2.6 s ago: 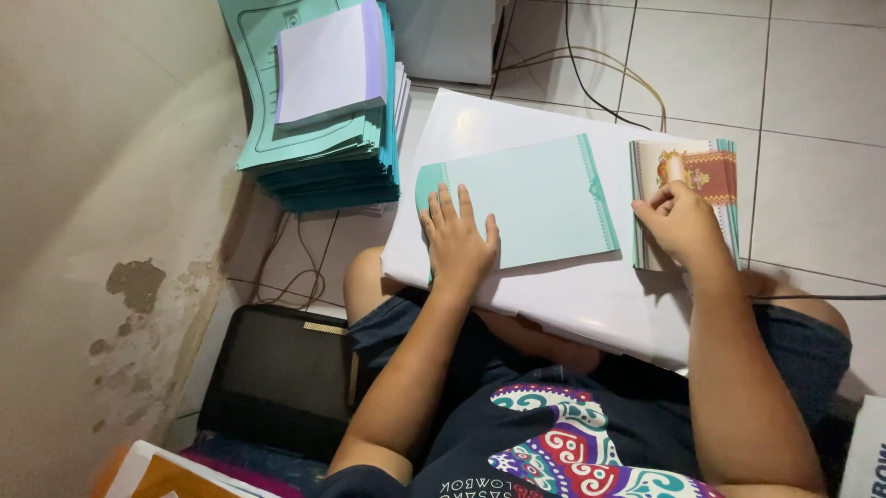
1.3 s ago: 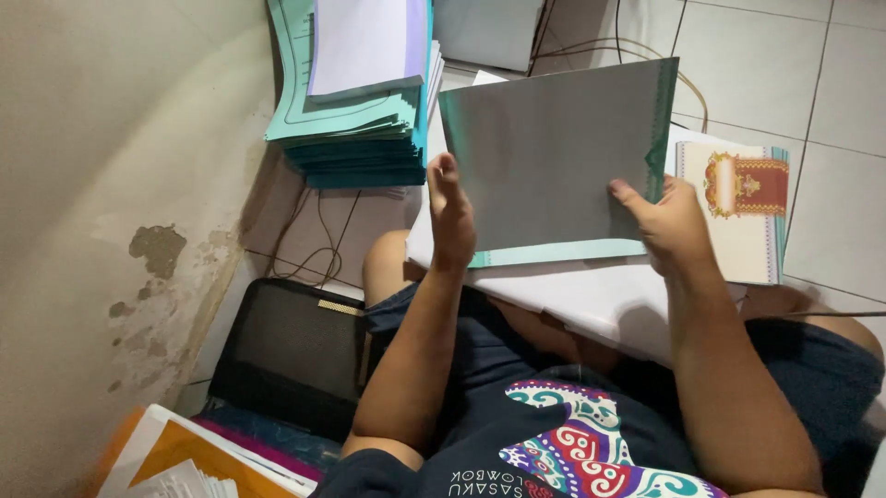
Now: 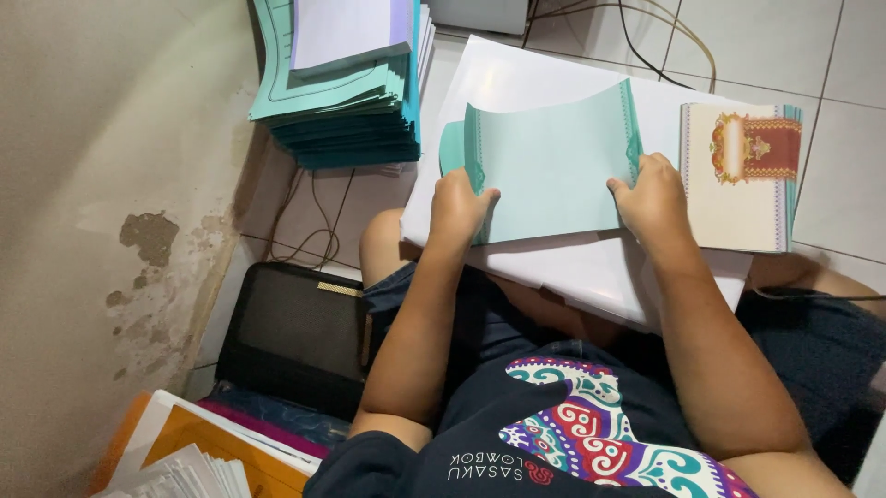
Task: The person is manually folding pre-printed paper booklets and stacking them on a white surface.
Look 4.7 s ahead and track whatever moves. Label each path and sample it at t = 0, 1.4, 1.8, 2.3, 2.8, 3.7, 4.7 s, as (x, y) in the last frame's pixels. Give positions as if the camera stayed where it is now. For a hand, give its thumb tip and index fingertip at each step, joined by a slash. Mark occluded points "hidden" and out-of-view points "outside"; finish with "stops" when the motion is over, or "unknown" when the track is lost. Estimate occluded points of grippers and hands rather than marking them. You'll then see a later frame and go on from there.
folded card with teal inside: (551, 166) (550, 179) (554, 175) (550, 161) (540, 163) (584, 164) (587, 176)
left hand: (498, 195)/(468, 185) (518, 164)/(481, 132) (514, 163)/(480, 132) (507, 154)/(476, 130) (500, 157)/(469, 132) (536, 177)/(512, 138) (524, 147)/(481, 118)
right hand: (615, 183)/(634, 176) (549, 161)/(560, 121) (553, 148)/(572, 111) (538, 177)/(550, 134) (560, 167)/(574, 130) (552, 153)/(559, 114) (635, 187)/(647, 185)

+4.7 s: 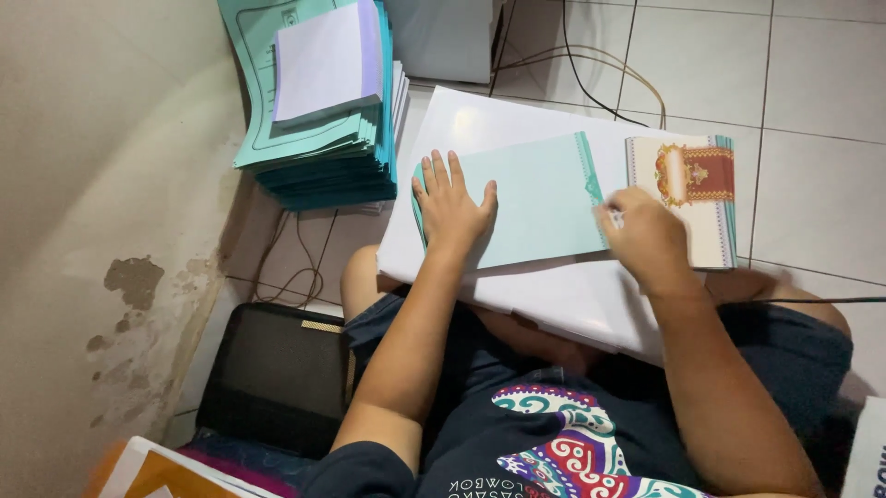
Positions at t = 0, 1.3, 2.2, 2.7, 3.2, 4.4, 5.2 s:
folded card with teal inside: (682, 199) (521, 197) (517, 197) (517, 195) (519, 200) (524, 196) (531, 199)
left hand: (492, 181)/(451, 157) (507, 209)/(518, 210) (454, 221)/(436, 209) (458, 223)/(435, 211) (458, 224)/(433, 212) (481, 178)/(454, 153) (509, 226)/(483, 191)
right hand: (596, 213)/(608, 211) (529, 229)/(520, 191) (582, 208)/(596, 209) (586, 206)/(599, 205) (494, 210)/(504, 175) (501, 275)/(517, 203) (520, 175)/(532, 142)

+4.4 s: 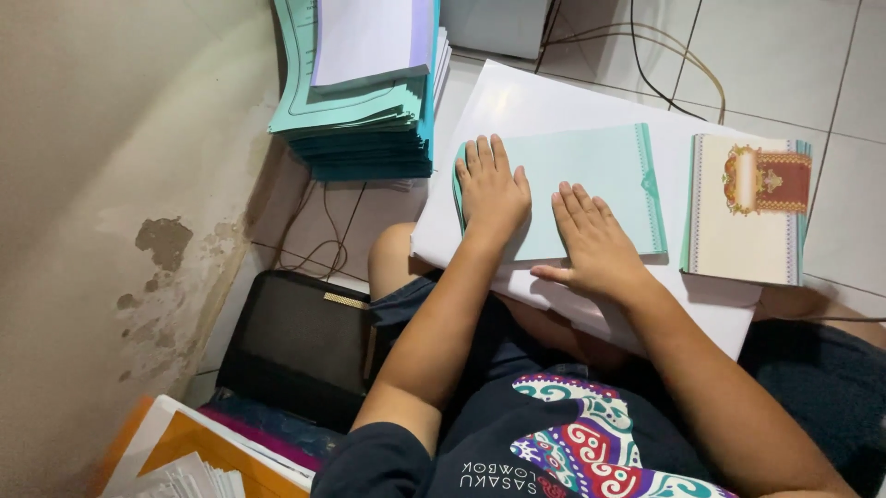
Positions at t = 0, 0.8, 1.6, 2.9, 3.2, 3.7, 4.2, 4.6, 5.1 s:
left hand: (521, 169)/(495, 140) (547, 223)/(522, 184) (513, 191)/(475, 165) (513, 187)/(485, 159) (512, 186)/(485, 157) (513, 187)/(487, 156) (515, 188)/(486, 158) (516, 188)/(487, 158) (526, 187)/(494, 152)
right hand: (532, 273)/(557, 199) (564, 170)/(580, 136) (573, 189)/(628, 148) (574, 207)/(604, 173) (577, 204)/(605, 173) (582, 205)/(607, 174) (585, 203)/(609, 174) (587, 201)/(609, 171) (593, 211)/(614, 179)

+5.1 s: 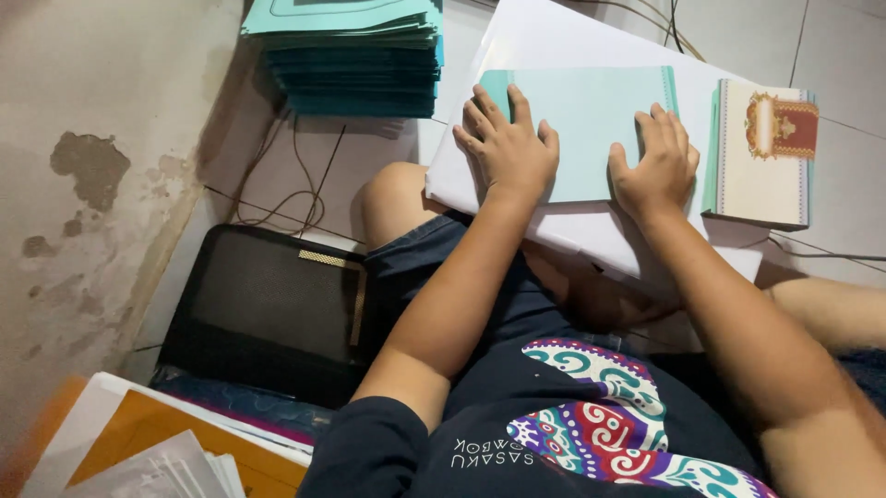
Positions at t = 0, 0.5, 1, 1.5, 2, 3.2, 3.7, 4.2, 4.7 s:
folded card with teal inside: (581, 134) (581, 135) (637, 115) (724, 67) (841, 26) (841, 26) (841, 26) (841, 26) hidden
folded card with teal inside: (763, 154) (763, 154) (763, 154) (763, 154) (763, 154) (777, 123) (813, 78) (618, 81) (652, 62)
left hand: (545, 125)/(511, 86) (548, 122)/(512, 88) (552, 127)/(513, 91) (550, 130)/(518, 95) (549, 125)/(519, 93) (541, 128)/(511, 92) (630, 143)/(633, 129) (593, 120)/(603, 115) (613, 86)/(547, 42)
right hand: (619, 149)/(640, 115) (621, 138)/(640, 111) (624, 137)/(646, 110) (635, 156)/(681, 116) (706, 135)/(731, 117) (727, 201)/(736, 141) (829, 122)/(833, 113) (665, 151)/(692, 115) (682, 106)/(686, 121)

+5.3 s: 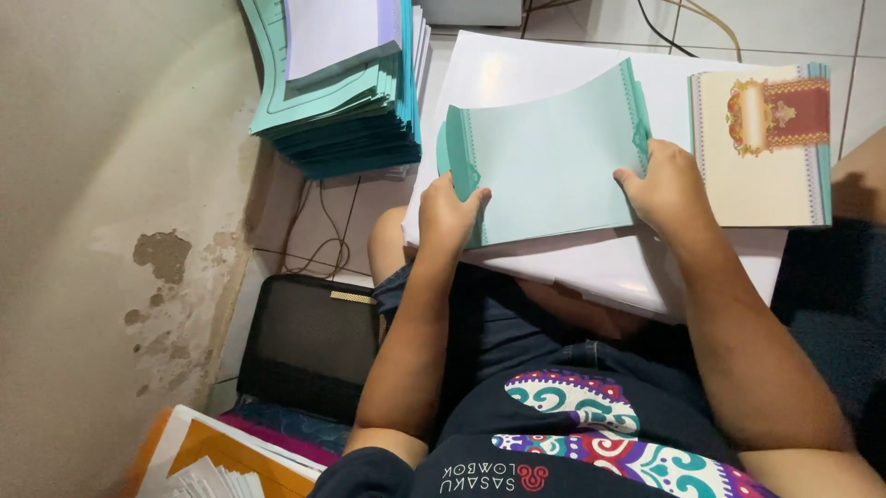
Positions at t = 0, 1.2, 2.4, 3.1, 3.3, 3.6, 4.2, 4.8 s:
folded card with teal inside: (548, 160) (533, 178) (552, 173) (562, 159) (556, 166) (562, 163) (570, 136) (570, 136)
folded card with teal inside: (760, 148) (760, 148) (760, 148) (760, 148) (760, 148) (760, 148) (744, 152) (540, 158)
left hand: (486, 193)/(461, 183) (502, 193)/(464, 147) (507, 143)/(481, 125) (539, 173)/(513, 139) (544, 182)/(514, 144) (541, 182)/(512, 145) (534, 184)/(504, 145) (499, 172)/(533, 169)
right hand: (623, 173)/(645, 160) (528, 205)/(541, 156) (527, 252)/(550, 169) (527, 250)/(552, 164) (550, 201)/(545, 146) (561, 199)/(545, 157) (706, 157)/(720, 172) (600, 148)/(611, 138)

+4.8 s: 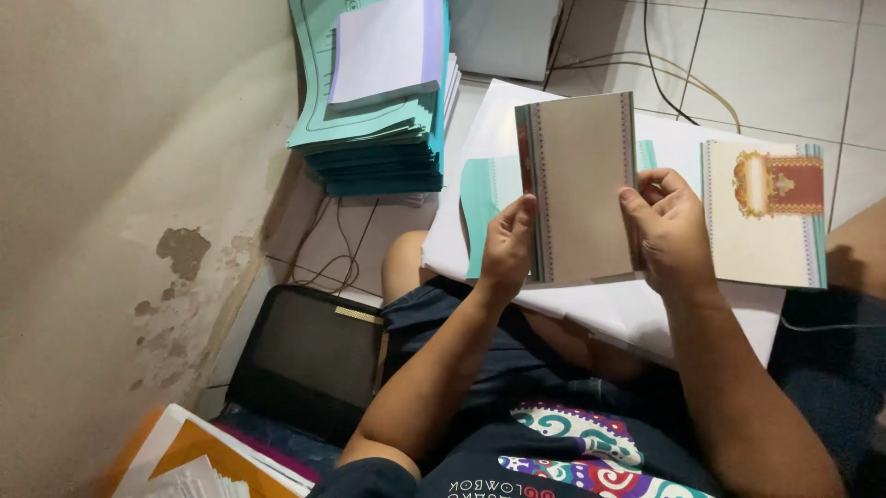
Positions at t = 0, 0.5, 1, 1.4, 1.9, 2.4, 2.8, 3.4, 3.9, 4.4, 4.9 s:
folded card with teal inside: (579, 190) (559, 195) (569, 177) (559, 198) (559, 201) stops
left hand: (527, 201)/(558, 202) (536, 202)/(544, 194) (511, 196)/(465, 167) (499, 221)/(466, 197) (502, 223)/(472, 205) (504, 224)/(470, 204) (535, 225)/(523, 193) (521, 189)/(490, 163) (521, 187)/(491, 160) (514, 196)/(473, 175) (513, 197)/(497, 169)
right hand: (621, 188)/(631, 180) (595, 194)/(571, 184) (636, 194)/(644, 197) (624, 211)/(640, 201) (626, 214)/(639, 201) (600, 206)/(649, 144) (540, 229)/(554, 187) (543, 229)/(556, 187) (548, 209)/(557, 171) (564, 219)/(629, 169) (539, 213)/(535, 179)

